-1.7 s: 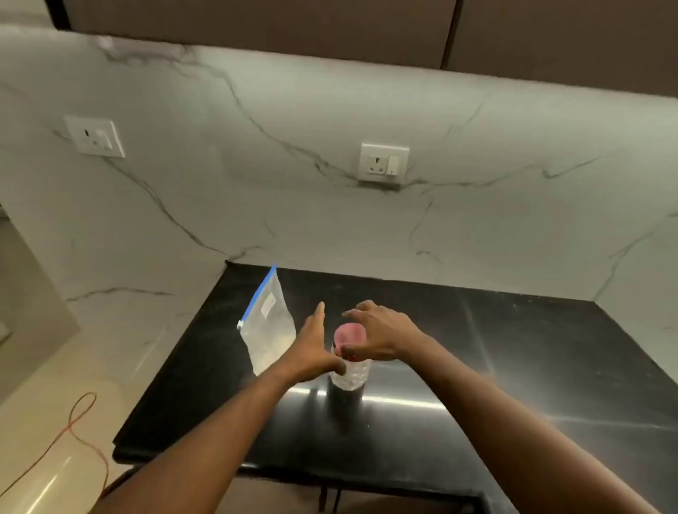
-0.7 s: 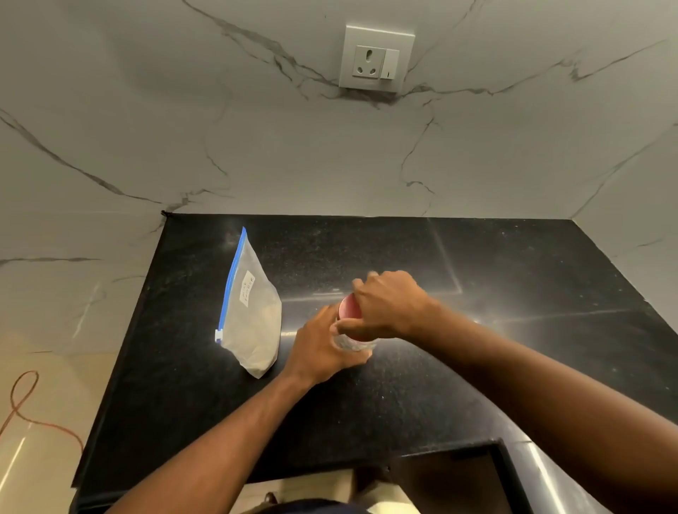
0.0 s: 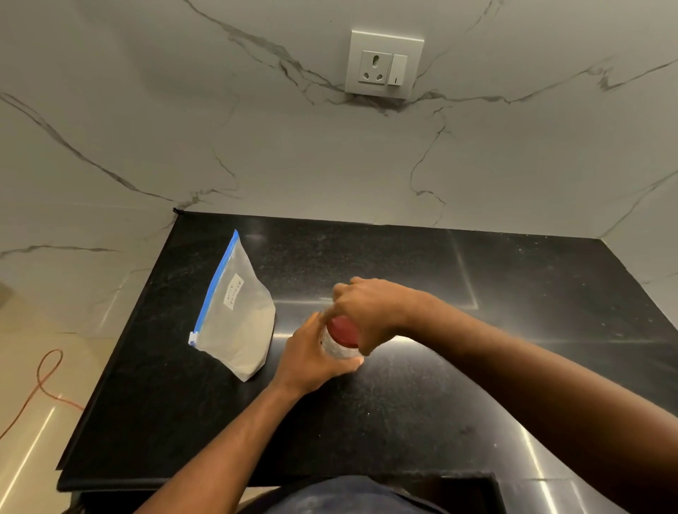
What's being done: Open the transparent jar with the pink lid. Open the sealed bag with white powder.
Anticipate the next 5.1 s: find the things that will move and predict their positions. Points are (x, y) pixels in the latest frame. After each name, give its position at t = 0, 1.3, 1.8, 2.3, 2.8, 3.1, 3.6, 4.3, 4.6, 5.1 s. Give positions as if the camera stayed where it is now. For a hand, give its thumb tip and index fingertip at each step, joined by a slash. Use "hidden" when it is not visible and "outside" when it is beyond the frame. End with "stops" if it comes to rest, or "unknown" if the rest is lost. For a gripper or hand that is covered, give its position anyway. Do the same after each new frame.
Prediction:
pink jar lid: (343, 330) (389, 309) (393, 316) stops
clear bag with blue zip: (236, 313) (236, 313) (236, 313) (239, 335) (239, 337) (238, 335) (240, 327) (235, 320) stops
left hand: (364, 359)/(347, 312) (380, 364)/(336, 301) (272, 329)/(259, 323) (204, 351)/(193, 343) (195, 355)/(188, 344) (197, 354)/(186, 343) (190, 349)/(183, 342) (181, 331)/(191, 334) (212, 277)/(219, 279) (183, 275)/(187, 269)
right hand: (355, 348)/(322, 315) (382, 325)/(394, 321) (267, 306)/(262, 299) (201, 327)/(178, 333) (195, 333)/(176, 331) (188, 329)/(183, 324) (236, 288)/(212, 276) (254, 241)/(248, 223) (226, 262)/(234, 276) (266, 282)/(275, 283)

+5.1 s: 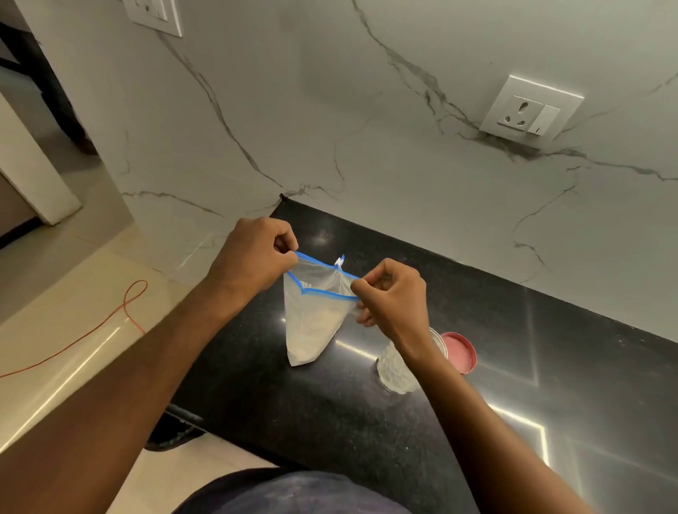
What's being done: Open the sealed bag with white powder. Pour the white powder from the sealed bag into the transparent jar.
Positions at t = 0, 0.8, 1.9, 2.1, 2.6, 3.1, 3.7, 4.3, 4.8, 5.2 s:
clear bag with blue zip: (317, 308) (360, 283) (520, 331) (511, 331) (500, 329) (495, 324) (501, 315) (498, 316) stops
left hand: (289, 255)/(294, 251) (382, 241)/(366, 258) (471, 321)/(471, 322) (447, 323)/(445, 321) (432, 324)/(434, 321) (424, 326)/(426, 321) (425, 322)/(425, 319) (421, 323)/(422, 320) (416, 325)/(418, 322) (416, 326)/(417, 323)
right hand: (357, 284)/(365, 288) (402, 269)/(394, 277) (603, 308)/(624, 304) (592, 310)/(623, 306) (583, 299)/(602, 289) (578, 294)/(590, 283) (581, 272)/(594, 260) (578, 274)/(589, 260) (569, 275)/(578, 260) (568, 271)/(576, 259)

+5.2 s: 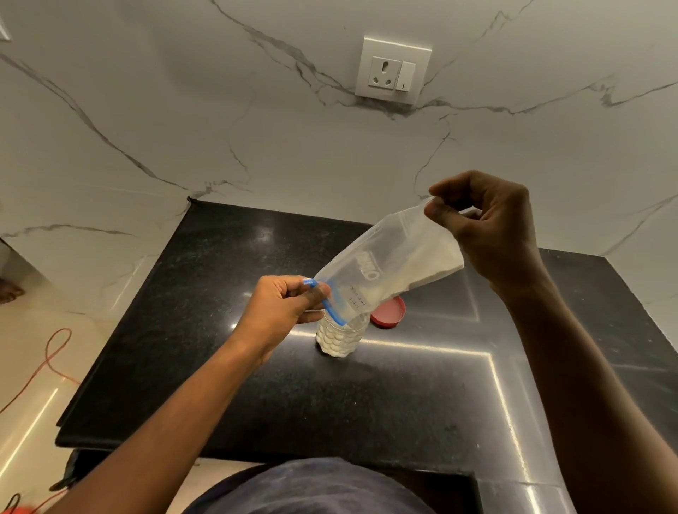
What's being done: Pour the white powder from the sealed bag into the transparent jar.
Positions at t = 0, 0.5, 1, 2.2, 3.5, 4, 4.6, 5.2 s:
left hand: (325, 287)/(328, 284) (329, 299)/(317, 305) (413, 228)/(408, 230) (302, 276)/(307, 295) (318, 277)/(321, 275) (314, 276)/(320, 277) (313, 273)/(318, 271) (313, 269)/(316, 267)
right hand: (431, 202)/(435, 190) (428, 211)/(429, 202) (426, 228)/(438, 198) (431, 243)/(427, 236) (433, 230)/(437, 242) (429, 237)/(435, 250) (424, 244)/(433, 258) (418, 244)/(428, 254)

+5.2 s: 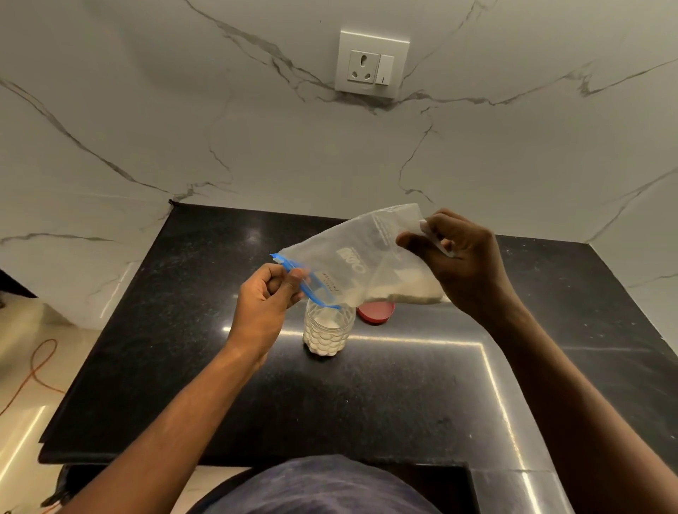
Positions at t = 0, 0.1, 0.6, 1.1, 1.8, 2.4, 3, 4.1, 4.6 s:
clear bag with blue zip: (361, 260) (361, 261) (361, 264) (358, 263) (358, 261) (360, 260) (351, 264) (345, 249) (343, 253)
left hand: (298, 269)/(301, 266) (296, 269)/(299, 266) (298, 271)/(300, 268) (295, 271)/(298, 267) (291, 271)/(296, 271) (294, 273)/(299, 271) (289, 274)/(295, 271) (284, 276)/(287, 273) (282, 277)/(286, 275)
right hand: (401, 239)/(412, 249) (400, 239)/(413, 253) (397, 238)/(410, 253) (392, 238)/(400, 251) (391, 229)/(400, 240) (388, 227)/(398, 240) (386, 279)/(389, 250) (417, 260)/(427, 237) (410, 268)/(420, 239)

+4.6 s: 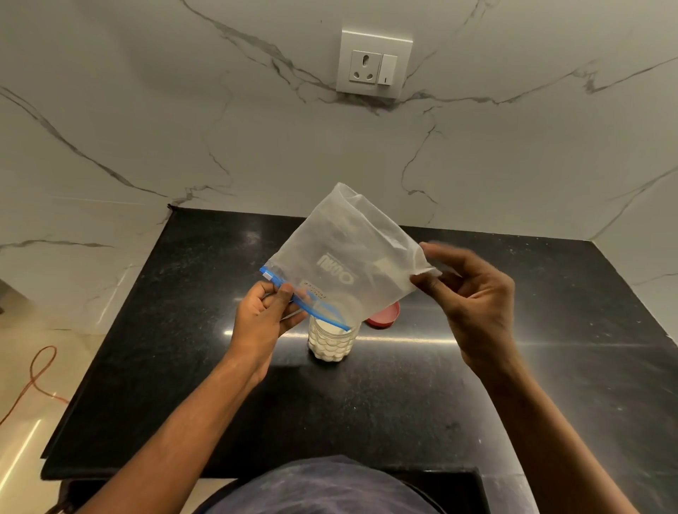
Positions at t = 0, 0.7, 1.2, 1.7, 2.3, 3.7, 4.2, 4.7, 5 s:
clear bag with blue zip: (349, 260) (346, 262) (345, 275) (353, 270) (347, 274) (353, 274) (368, 271) (375, 272) (380, 257)
left hand: (287, 284)/(290, 282) (286, 283)/(289, 280) (287, 283)/(291, 278) (292, 286)/(295, 280) (294, 286)/(299, 278) (307, 290)/(304, 283) (309, 292)/(305, 284) (307, 288)/(308, 283) (304, 268)/(304, 258)
right hand: (419, 275)/(428, 245) (406, 279)/(432, 250) (405, 281)/(419, 276) (394, 287)/(411, 266) (360, 303)/(370, 277) (386, 277)/(392, 263) (421, 251)/(426, 249) (421, 258)/(451, 215) (449, 234)/(445, 234)

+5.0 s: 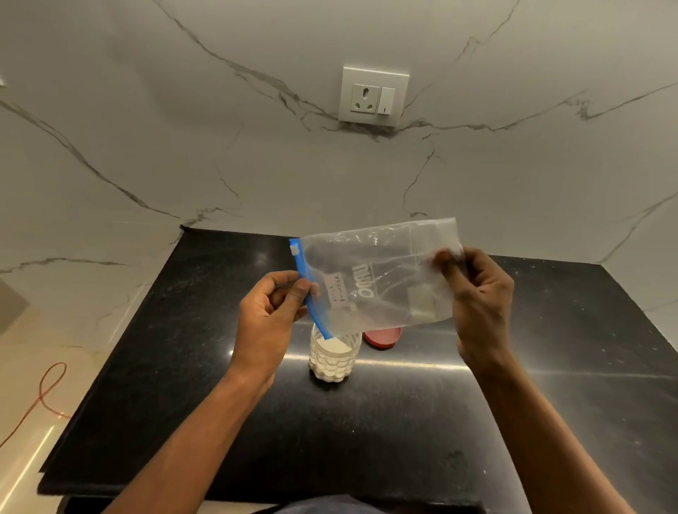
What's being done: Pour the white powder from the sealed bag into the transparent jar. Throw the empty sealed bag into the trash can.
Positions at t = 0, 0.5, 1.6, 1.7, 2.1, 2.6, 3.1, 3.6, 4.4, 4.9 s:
clear bag with blue zip: (376, 277) (347, 247) (265, 282) (271, 274) (257, 264) (252, 295) (267, 283) (255, 289) (242, 276) (227, 295)
left hand: (302, 286)/(303, 277) (324, 223)/(324, 212) (217, 224)/(219, 216) (204, 219)/(209, 213) (209, 230)/(208, 202) (193, 219)/(210, 231) (236, 283)/(243, 274) (222, 293)/(218, 272) (191, 297)/(209, 278) (168, 303)/(218, 286)
right hand: (443, 254)/(439, 254) (398, 241)/(411, 208) (339, 225)/(332, 221) (347, 221)/(339, 217) (342, 208)/(333, 206) (330, 220)/(323, 220) (304, 243)/(294, 240) (284, 286)/(289, 263) (292, 297)/(285, 269) (254, 284)/(276, 268)

